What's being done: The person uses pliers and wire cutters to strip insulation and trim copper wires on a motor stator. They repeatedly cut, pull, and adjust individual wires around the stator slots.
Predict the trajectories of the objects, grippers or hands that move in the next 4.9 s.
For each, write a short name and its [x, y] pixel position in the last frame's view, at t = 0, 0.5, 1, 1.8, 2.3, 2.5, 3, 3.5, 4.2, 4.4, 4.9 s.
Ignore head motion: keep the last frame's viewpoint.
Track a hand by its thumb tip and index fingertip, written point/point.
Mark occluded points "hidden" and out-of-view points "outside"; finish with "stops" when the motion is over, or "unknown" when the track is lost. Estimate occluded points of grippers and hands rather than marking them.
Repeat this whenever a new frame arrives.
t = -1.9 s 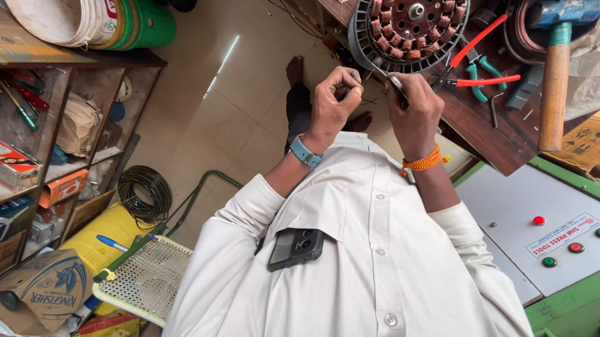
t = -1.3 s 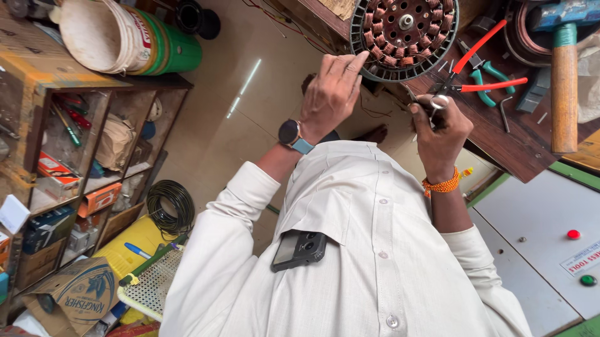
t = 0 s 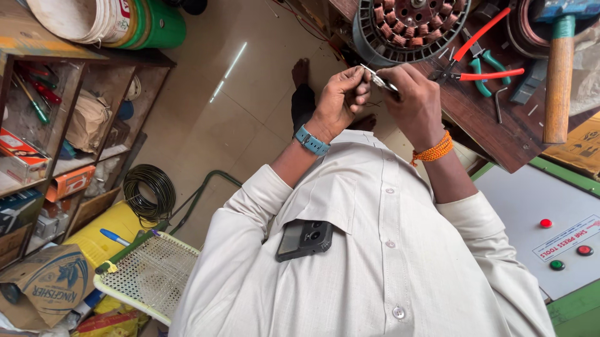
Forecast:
round motor stator with copper coils: [414, 17] [414, 17] [414, 17] [414, 17] outside outside stops
small metal scissors: [379, 81] [402, 92] [389, 72] [369, 60] [420, 85] [427, 81] [382, 37] [417, 68] [392, 55] [394, 69] [398, 61]
left hand: [359, 69]/[366, 79] [349, 68]/[357, 79] [358, 63]/[360, 73] [362, 58]/[366, 68] [405, 40]/[405, 11] [378, 44]/[371, 40] [354, 52]/[352, 57] [357, 52]/[360, 11] [347, 64]/[350, 77] [363, 67]/[376, 60] [357, 67]/[354, 74]
right hand: [383, 85]/[383, 74] [398, 102]/[402, 89] [386, 79]/[386, 64] [377, 72]/[379, 59] [412, 88]/[417, 79] [415, 82]/[422, 74] [383, 48]/[386, 36] [402, 70]/[409, 61] [381, 60]/[386, 58] [381, 69]/[387, 66] [385, 64]/[393, 60]

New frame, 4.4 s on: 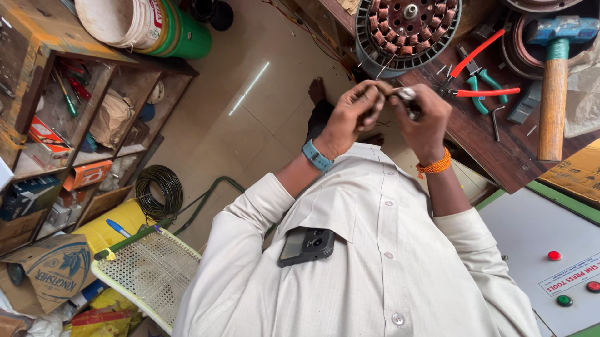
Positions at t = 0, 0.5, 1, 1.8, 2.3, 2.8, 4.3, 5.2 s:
round motor stator with copper coils: [409, 22] [409, 22] [409, 22] [409, 22] [409, 22] [409, 22] [409, 22] [403, 70]
small metal scissors: [404, 96] [409, 91] [386, 98] [381, 103] [386, 100] [373, 107] [462, 12] [462, 12]
left hand: [376, 93]/[389, 87] [371, 93]/[369, 99] [370, 89]/[371, 106] [368, 99]/[370, 112] [365, 103]/[366, 118] [368, 104]/[372, 116] [328, 34]/[321, 12] [418, 101]/[436, 95]
right hand: [394, 95]/[399, 93] [397, 91]/[405, 87] [391, 98]/[392, 94] [382, 102]/[385, 97] [391, 99]/[393, 95] [381, 112]/[380, 101] [413, 114]/[428, 106] [447, 94]/[446, 103]

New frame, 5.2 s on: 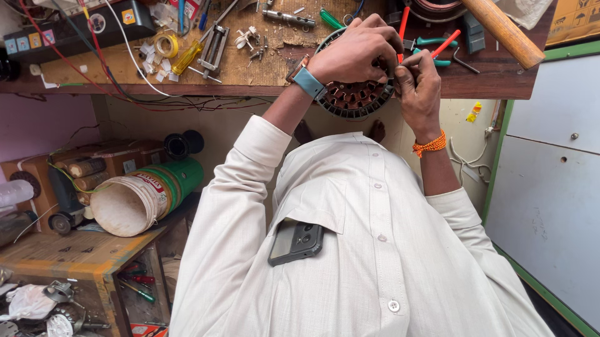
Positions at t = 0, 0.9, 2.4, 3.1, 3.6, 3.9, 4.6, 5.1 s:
round motor stator with copper coils: [352, 75] [359, 73] [364, 69] [363, 68] [368, 62] stops
left hand: [380, 83]/[391, 69] [384, 80]/[394, 70] [392, 72]/[398, 60] [393, 64]/[399, 58] [397, 69]/[401, 62] stops
right hand: [399, 64]/[403, 70] [409, 66]/[412, 74] [403, 72]/[409, 65] [406, 66]/[414, 55] [417, 57]/[409, 76] [413, 64]/[418, 56] [437, 51]/[417, 64] [412, 66]/[418, 61]

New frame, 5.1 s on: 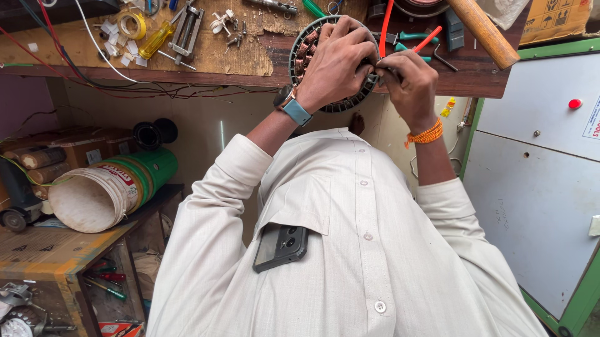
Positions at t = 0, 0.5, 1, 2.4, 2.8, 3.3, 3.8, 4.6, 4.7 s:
left hand: [368, 68]/[369, 61] [372, 66]/[372, 59] [372, 63]/[372, 57] [374, 57]/[372, 50] [372, 57]/[370, 50] [370, 56]/[368, 50] [370, 57]/[369, 53] [379, 60]/[375, 51] [379, 60]/[375, 51]
right hand: [377, 66]/[382, 61] [404, 48]/[392, 62] [377, 59]/[386, 57] [377, 54]/[387, 54] [394, 48]/[397, 36] [386, 47]/[376, 65] [375, 62]/[383, 57] [398, 56]/[421, 32] [406, 55]/[426, 31]

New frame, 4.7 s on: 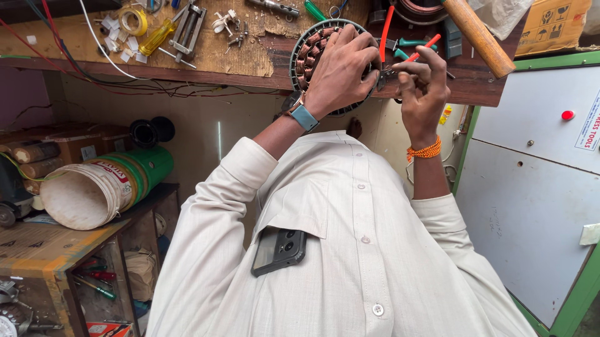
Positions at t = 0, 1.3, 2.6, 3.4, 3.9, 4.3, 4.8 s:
round motor stator with copper coils: [335, 67] [319, 62] stops
left hand: [375, 74]/[371, 65] [355, 67]/[354, 59] [361, 64]/[357, 55] [359, 63]/[357, 57] [357, 64]/[355, 57] [361, 65]/[360, 56] [356, 60]/[359, 48]
right hand: [401, 70]/[419, 48] [369, 60]/[372, 55] [371, 77]/[376, 71] [383, 47]/[377, 46] [367, 65]/[370, 61] [386, 51]/[372, 60] [364, 61]/[367, 48]

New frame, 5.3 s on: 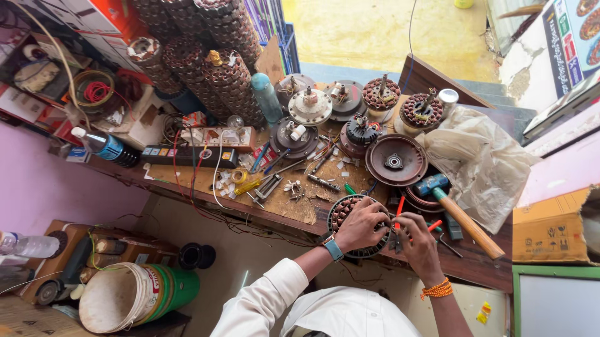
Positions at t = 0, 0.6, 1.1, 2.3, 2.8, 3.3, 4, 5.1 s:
right hand: [396, 228]/[396, 219] [390, 219]/[383, 224] [393, 231]/[392, 220] [392, 224]/[389, 227] [394, 233]/[394, 222] [406, 225]/[400, 244] [391, 239]/[392, 242] [397, 233]/[401, 229]

